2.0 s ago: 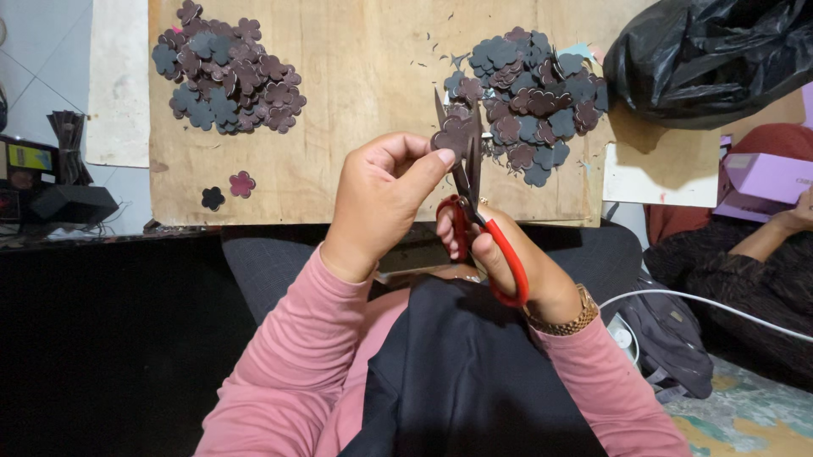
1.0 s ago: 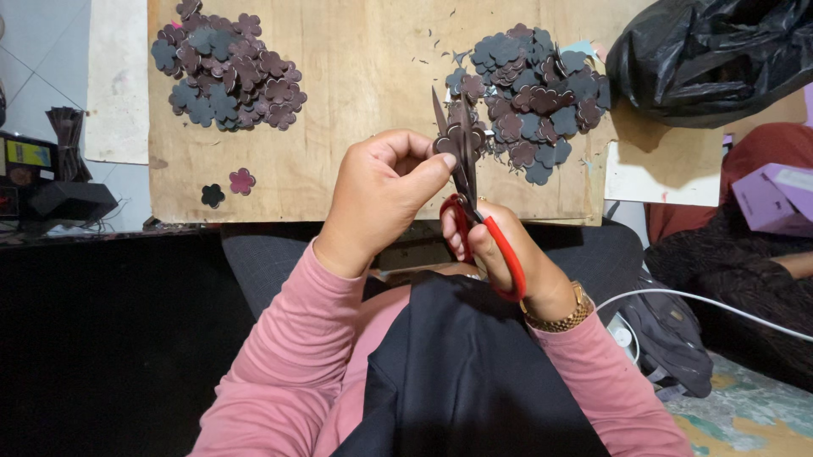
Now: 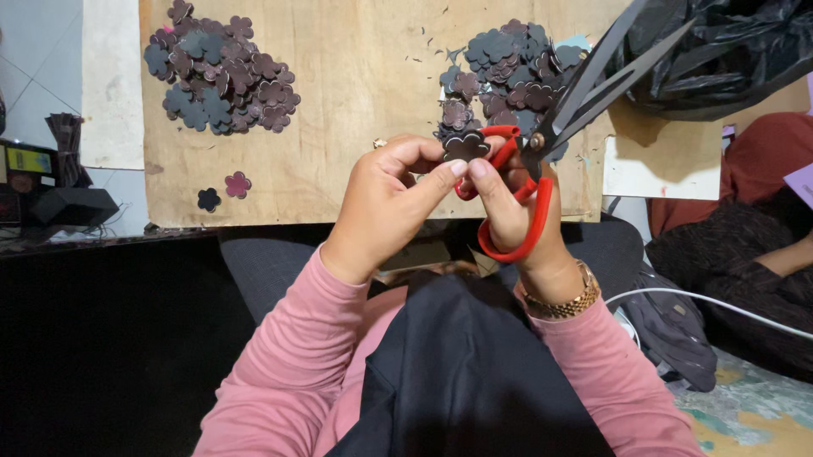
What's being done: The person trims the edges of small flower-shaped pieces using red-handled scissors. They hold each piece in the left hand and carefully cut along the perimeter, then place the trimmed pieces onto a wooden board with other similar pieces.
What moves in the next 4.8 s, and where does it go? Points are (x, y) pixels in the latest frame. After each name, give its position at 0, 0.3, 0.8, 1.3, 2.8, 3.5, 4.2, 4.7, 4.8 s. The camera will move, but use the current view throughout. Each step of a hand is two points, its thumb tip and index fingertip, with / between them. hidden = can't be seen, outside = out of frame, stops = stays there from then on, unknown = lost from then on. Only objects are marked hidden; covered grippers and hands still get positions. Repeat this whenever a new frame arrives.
red-handled scissors: (537, 142) (572, 138) (496, 173) (466, 201) stops
dark brown flower-shaped piece: (466, 147) (456, 148) (436, 138) (446, 139) (460, 134) (448, 138) (452, 134) (456, 144) (455, 143)
left hand: (457, 169)/(453, 170) (452, 147)/(458, 148) (434, 147)/(439, 136) (440, 153)/(424, 130) (451, 148)/(438, 138) (441, 153)/(417, 127) (443, 151)/(447, 154) (449, 162)/(452, 166) (449, 158)/(452, 162)
right hand: (479, 167)/(473, 151) (498, 162)/(493, 160) (458, 213)/(460, 197) (445, 240)/(438, 191) (470, 219)/(439, 201) (465, 226)/(443, 217) (474, 221)/(448, 232) stops

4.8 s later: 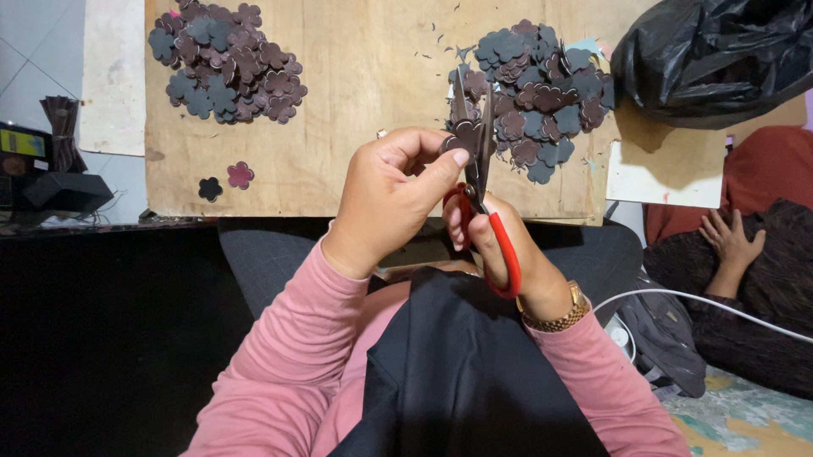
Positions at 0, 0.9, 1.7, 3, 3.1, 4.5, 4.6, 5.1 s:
red-handled scissors: (476, 198) (469, 206) (471, 206) (548, 136) (536, 141) (465, 202) stops
dark brown flower-shaped piece: (465, 141) (453, 154) (455, 155) (472, 147) (468, 148) (455, 156) (455, 154) (453, 149)
left hand: (458, 155)/(460, 160) (443, 165)/(438, 174) (443, 166)/(435, 175) (458, 163)/(459, 164) (452, 149)/(451, 147) (441, 159)/(419, 138) (440, 159)/(415, 142) (439, 156)/(411, 140)
right hand: (481, 219)/(453, 228) (480, 250)/(446, 229) (486, 241)/(455, 240) (487, 158)/(478, 162) (476, 169)/(464, 174) (449, 247)/(446, 230) (452, 246)/(447, 232) (469, 229)/(448, 238)

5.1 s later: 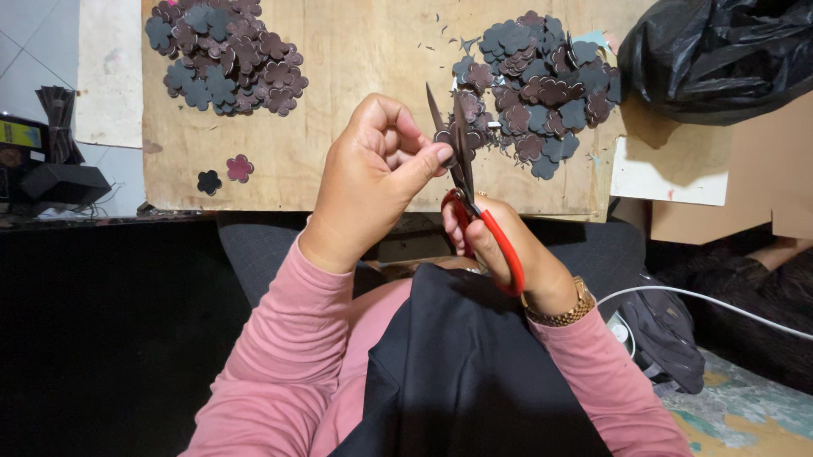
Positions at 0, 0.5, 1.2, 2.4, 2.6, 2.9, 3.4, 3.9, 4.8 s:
red-handled scissors: (465, 194) (466, 194) (480, 186) (477, 191) (475, 188) (483, 188) (534, 142) (580, 140) (474, 192)
dark brown flower-shaped piece: (457, 143) (456, 146) (466, 127) (466, 141) (465, 141) (451, 125) (470, 150) (460, 138) (458, 139)
left hand: (442, 151)/(414, 134) (447, 156)/(421, 137) (458, 144)/(426, 139) (458, 154)/(448, 131) (456, 155)/(447, 132) (441, 139)/(430, 129) (465, 158)/(468, 151) (452, 139)/(453, 132) (451, 152)/(452, 143)
right hand: (473, 225)/(451, 234) (475, 230)/(444, 228) (471, 234)/(450, 202) (483, 238)/(452, 216) (483, 232)/(453, 214) (499, 224)/(452, 214) (484, 165)/(475, 166) (521, 158)/(509, 166) (454, 238)/(446, 190)

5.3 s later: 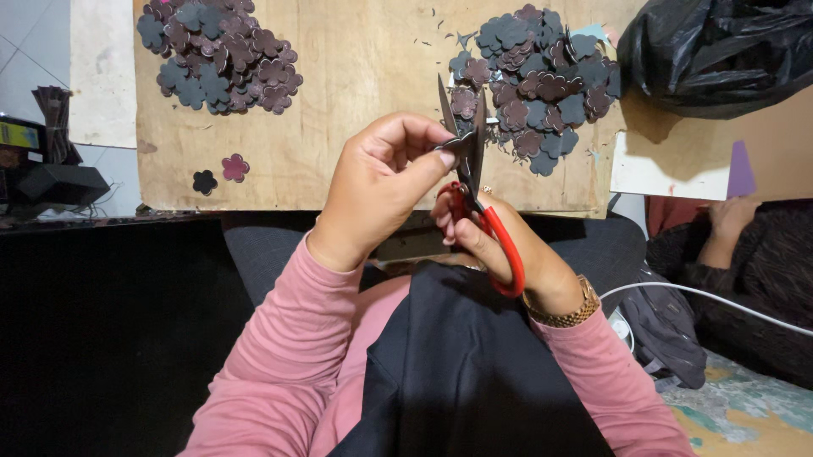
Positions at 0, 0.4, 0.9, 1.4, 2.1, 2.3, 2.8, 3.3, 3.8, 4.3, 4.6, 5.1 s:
red-handled scissors: (470, 190) (468, 195) (472, 194) (473, 188) (469, 185) (472, 184) (467, 195) (466, 196) (467, 197) (468, 194) (465, 193) (537, 115)
dark brown flower-shaped piece: (457, 143) (462, 134) (465, 128) (471, 124) (461, 123) (464, 122) (447, 114) (450, 141) (453, 143) (460, 144) (448, 132) (468, 125)
left hand: (447, 155)/(448, 139) (448, 144)/(442, 118) (450, 143)/(432, 121) (458, 140)/(434, 129) (450, 138)/(425, 121) (460, 132)/(447, 121) (440, 133)/(440, 144) (440, 154)/(438, 162) (442, 157)/(436, 163) (450, 158)/(447, 162) (443, 145)/(440, 150) (458, 146)/(460, 151)
right hand: (456, 229)/(438, 218) (458, 233)/(434, 215) (455, 228)/(434, 194) (468, 211)/(445, 206) (465, 209)/(448, 217) (469, 208)/(448, 217) (472, 230)/(443, 224) (471, 231)/(444, 222) (469, 228)/(448, 227) (475, 232)/(444, 224) (472, 229)/(448, 223) (477, 142)/(469, 130)

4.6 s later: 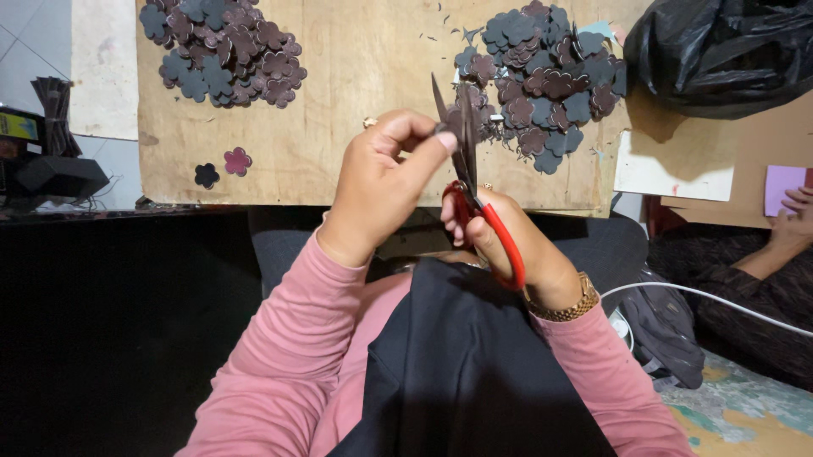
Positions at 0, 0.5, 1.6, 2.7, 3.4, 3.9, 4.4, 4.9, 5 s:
red-handled scissors: (469, 190) (543, 112) (554, 106) (477, 191) (479, 187) (480, 189) (471, 192) stops
dark brown flower-shaped piece: (453, 128) (473, 121) (454, 121) (451, 139) (460, 148) (469, 159) (462, 166) (470, 171) (471, 171)
left hand: (448, 141)/(445, 146) (463, 143)/(465, 148) (443, 140)/(446, 133) (447, 145)/(448, 124) (454, 148)/(458, 141) (465, 161)/(466, 156) (456, 169)/(453, 164) stops
right hand: (476, 226)/(451, 220) (482, 139)/(474, 127) (471, 135)/(479, 122) (448, 231)/(440, 191) (459, 225)/(446, 189) (454, 226)/(448, 194) (446, 228)/(441, 193) (450, 237)/(442, 199) (448, 237)/(443, 202)

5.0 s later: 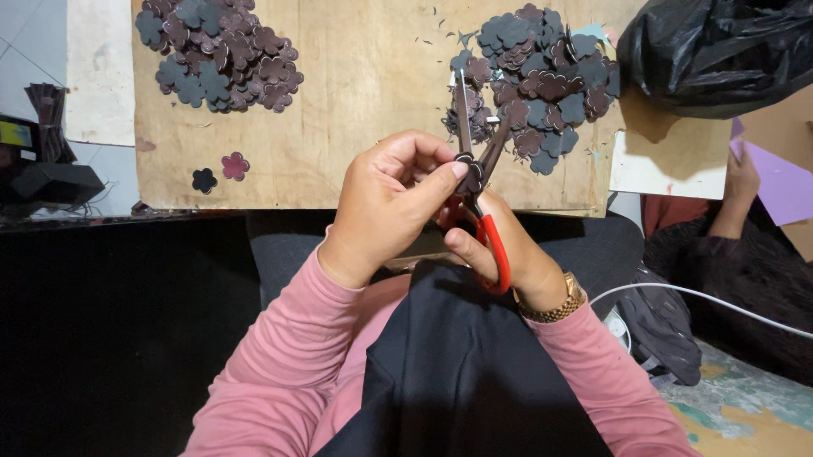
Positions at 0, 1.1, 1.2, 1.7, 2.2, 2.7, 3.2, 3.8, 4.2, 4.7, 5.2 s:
left hand: (458, 168)/(457, 164) (474, 174)/(471, 167) (471, 175)/(469, 168) (472, 170)/(467, 163) (468, 171)/(464, 167) (466, 171)/(462, 167) (458, 170)/(457, 156) (453, 167)/(459, 155) (463, 165)/(461, 155) (466, 160)/(464, 153) (461, 157)/(462, 149)
right hand: (447, 239)/(441, 204) (474, 238)/(447, 201) (471, 234)/(447, 206) (479, 235)/(441, 216) (475, 231)/(462, 230) (479, 249)/(454, 220) (467, 230)/(450, 216) (468, 240)/(441, 199) (466, 237)/(440, 196) (467, 226)/(439, 199) (474, 229)/(451, 217)

